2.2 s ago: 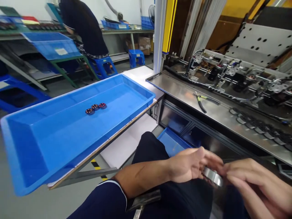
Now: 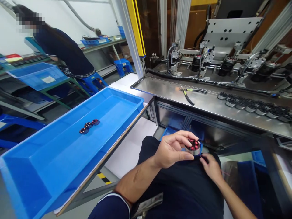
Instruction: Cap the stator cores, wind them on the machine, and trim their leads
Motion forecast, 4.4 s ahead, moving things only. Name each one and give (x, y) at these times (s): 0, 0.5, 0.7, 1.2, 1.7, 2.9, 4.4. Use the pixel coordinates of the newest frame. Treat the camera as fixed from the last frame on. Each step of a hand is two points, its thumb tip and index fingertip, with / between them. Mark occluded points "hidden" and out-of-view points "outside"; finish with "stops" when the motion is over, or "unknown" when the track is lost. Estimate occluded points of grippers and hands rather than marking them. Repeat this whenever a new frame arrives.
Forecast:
stator with red copper windings: (194, 147) (201, 164) (209, 156) (196, 149) (197, 147) (196, 156) (192, 159)
left hand: (197, 162)/(192, 148) (202, 184)/(208, 159) (208, 177)/(196, 136) (201, 154)/(199, 142) (195, 151)/(195, 143) (194, 160)/(202, 152) (198, 171)/(199, 155)
right hand: (196, 156)/(198, 163) (209, 169)/(195, 164) (204, 163)/(207, 153) (208, 164)/(219, 157) (197, 153)/(197, 153) (204, 161)/(202, 161) (211, 164)/(208, 165)

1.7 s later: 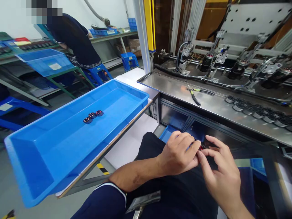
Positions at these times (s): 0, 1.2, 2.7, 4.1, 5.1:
stator with red copper windings: (201, 148) (200, 157) (196, 159) (182, 148) (191, 153)
green and black cutting pliers: (193, 92) (193, 92) (193, 92) (207, 165) (203, 173)
left hand: (198, 152)/(200, 144) (197, 160)/(207, 153) (201, 172)/(204, 156) (187, 159)/(187, 151) (197, 164)/(197, 156)
right hand: (201, 154)/(200, 154) (208, 162)/(205, 163) (215, 166)/(211, 167) (205, 178)/(204, 158) (201, 186)/(201, 168)

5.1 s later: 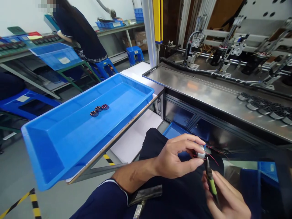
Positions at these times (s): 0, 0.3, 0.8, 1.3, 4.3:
stator with red copper windings: (198, 153) (198, 155) (202, 160) (205, 167) (184, 140)
green and black cutting pliers: (210, 175) (210, 176) (212, 175) (214, 181) hidden
left hand: (204, 164)/(205, 157) (204, 167)/(205, 159) (207, 174)/(209, 161) (211, 183)/(212, 165) (192, 155)/(187, 133)
right hand: (207, 187)/(208, 169) (208, 186)/(207, 166) (213, 188)/(212, 169) (209, 188)/(211, 168) unknown

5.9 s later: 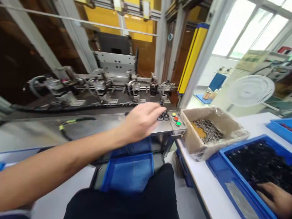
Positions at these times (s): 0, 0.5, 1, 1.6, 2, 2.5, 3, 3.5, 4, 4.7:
steel stator core: hidden hidden hidden (234, 170) (222, 179) (219, 182) (217, 183) (214, 179) (203, 173) (214, 184)
black plastic stator cap: hidden hidden hidden (259, 181) (227, 181) (224, 185) (222, 185) (219, 183) (198, 171) (209, 182)

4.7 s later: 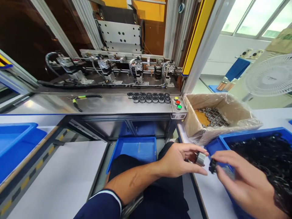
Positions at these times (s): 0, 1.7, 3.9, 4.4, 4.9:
steel stator core: (201, 159) (204, 165) (124, 95) stops
black plastic stator cap: (197, 157) (200, 164) hidden hidden hidden
black plastic stator cap: (213, 165) (209, 168) (123, 93) stops
steel stator core: hidden hidden hidden (220, 108) (194, 147)
left hand: (212, 184)/(209, 155) (213, 196)/(210, 160) (205, 114)/(203, 111) (221, 114)/(217, 109) (203, 166)/(201, 141)
right hand: (220, 161)/(217, 158) (212, 171)/(209, 162) (239, 159)/(225, 155) unknown

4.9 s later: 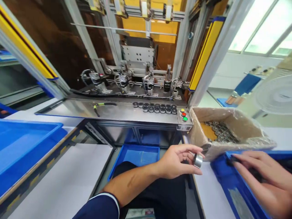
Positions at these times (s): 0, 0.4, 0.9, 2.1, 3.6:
steel stator core: (198, 161) (205, 175) (207, 175) (207, 177) (202, 170)
black plastic stator cap: hidden (212, 180) (213, 179) (213, 182) (197, 169)
left hand: (206, 181)/(205, 155) (214, 199)/(214, 169) (219, 206)/(215, 169) (215, 213)/(215, 173) (215, 196)/(213, 166)

